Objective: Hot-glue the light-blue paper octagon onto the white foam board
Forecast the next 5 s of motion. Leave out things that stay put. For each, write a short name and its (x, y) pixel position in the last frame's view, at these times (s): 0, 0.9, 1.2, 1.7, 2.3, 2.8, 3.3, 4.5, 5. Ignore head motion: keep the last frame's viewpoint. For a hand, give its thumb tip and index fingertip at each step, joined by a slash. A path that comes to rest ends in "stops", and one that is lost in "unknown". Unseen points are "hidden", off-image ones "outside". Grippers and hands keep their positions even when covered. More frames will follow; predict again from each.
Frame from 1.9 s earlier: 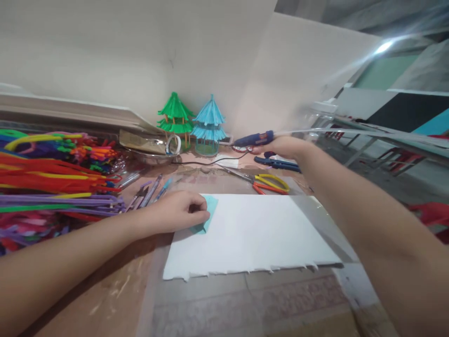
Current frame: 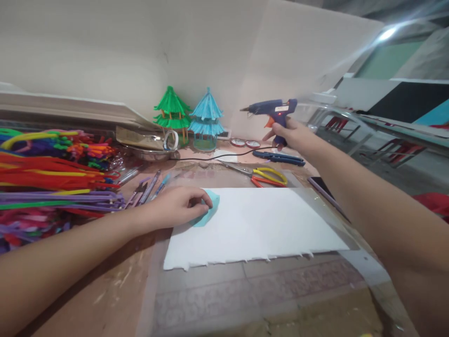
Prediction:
dark blue hot glue gun: (274, 110) (246, 133) (243, 141) (250, 145) stops
left hand: (207, 209)/(207, 211) (206, 209)/(206, 212) (206, 210)/(206, 212) (205, 213)/(213, 209) (201, 204)/(197, 204) (204, 210)/(212, 215) (197, 213)/(208, 225) (196, 224)/(200, 232) (193, 220)/(199, 232)
right hand: (264, 128)/(265, 130) (245, 145)/(245, 146) (243, 152)/(247, 151) (259, 165)/(261, 166) (227, 199)/(223, 198) (223, 214)/(209, 214) (223, 213)/(212, 210) (222, 221)/(208, 221) (225, 212)/(214, 214)

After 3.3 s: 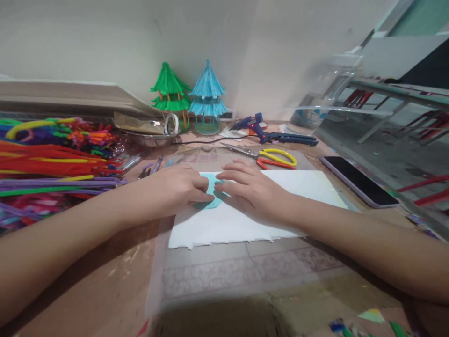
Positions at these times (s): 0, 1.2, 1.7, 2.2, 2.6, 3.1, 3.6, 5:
left hand: (199, 196)/(210, 207) (197, 207)/(202, 214) (195, 203)/(202, 215) (196, 202)/(203, 213) (204, 197)/(214, 203) (214, 198)/(223, 198) (211, 198)/(224, 194) (198, 204)/(207, 212)
right hand: (224, 196)/(214, 193) (224, 204)/(210, 204) (227, 195)/(216, 197) (226, 194)/(219, 195) (225, 195)/(223, 200) (242, 175)/(225, 182) (236, 175)/(221, 183) (236, 176)/(222, 183)

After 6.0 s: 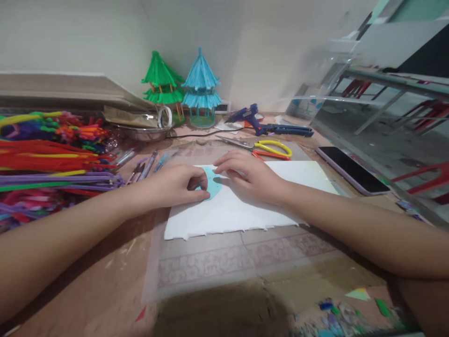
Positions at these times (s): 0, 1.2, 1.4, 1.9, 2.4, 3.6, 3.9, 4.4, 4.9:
left hand: (209, 195)/(201, 194) (202, 176)/(190, 178) (203, 175)/(191, 180) (202, 178)/(192, 180) (203, 175)/(188, 178) (207, 177)/(221, 166) (205, 165)/(219, 154) (206, 184)/(219, 178) (205, 186)/(218, 188)

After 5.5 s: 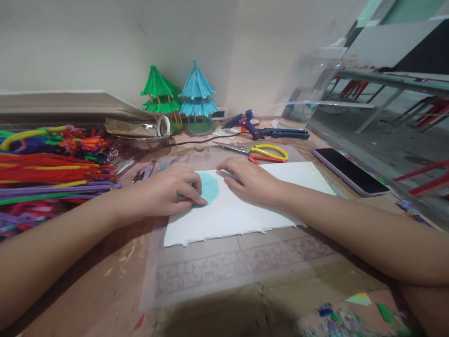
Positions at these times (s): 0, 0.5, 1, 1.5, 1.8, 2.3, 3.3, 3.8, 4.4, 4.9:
left hand: (194, 199)/(203, 209) (203, 207)/(197, 215) (202, 192)/(197, 193) (205, 201)/(198, 196) (202, 202)/(200, 195) (194, 193)/(198, 191) (198, 203)/(207, 213) (192, 204)/(208, 209) (204, 201)/(193, 199) (187, 205)/(194, 199)

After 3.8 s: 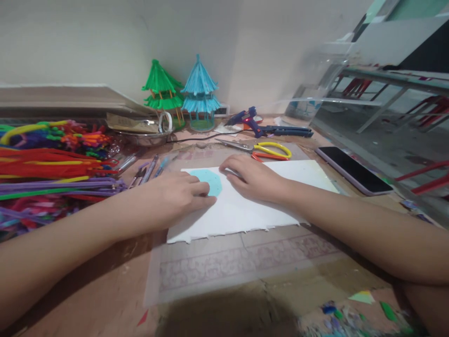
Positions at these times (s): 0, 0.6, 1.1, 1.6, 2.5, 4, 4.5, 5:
left hand: (195, 200)/(211, 206) (207, 198)/(195, 196) (189, 201)/(197, 196) (197, 182)/(189, 191) (198, 180)/(190, 183) (193, 170)/(192, 152) (209, 196)/(210, 173) (205, 191)/(210, 178)

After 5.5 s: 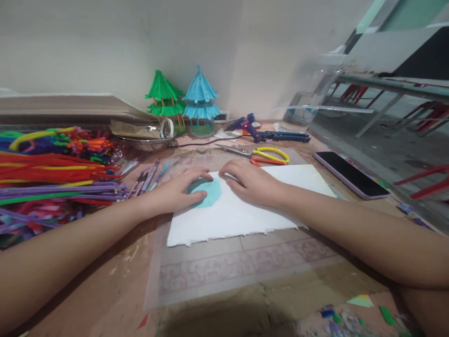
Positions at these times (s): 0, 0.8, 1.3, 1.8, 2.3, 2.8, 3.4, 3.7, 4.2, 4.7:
left hand: (206, 194)/(210, 181) (206, 182)/(205, 189) (194, 171)/(193, 171) (198, 172)/(189, 180) (192, 184)/(199, 191) (193, 202)/(210, 204) (192, 205)/(205, 209) (188, 196)/(205, 193) (197, 204)/(209, 200) (208, 202)/(205, 207)

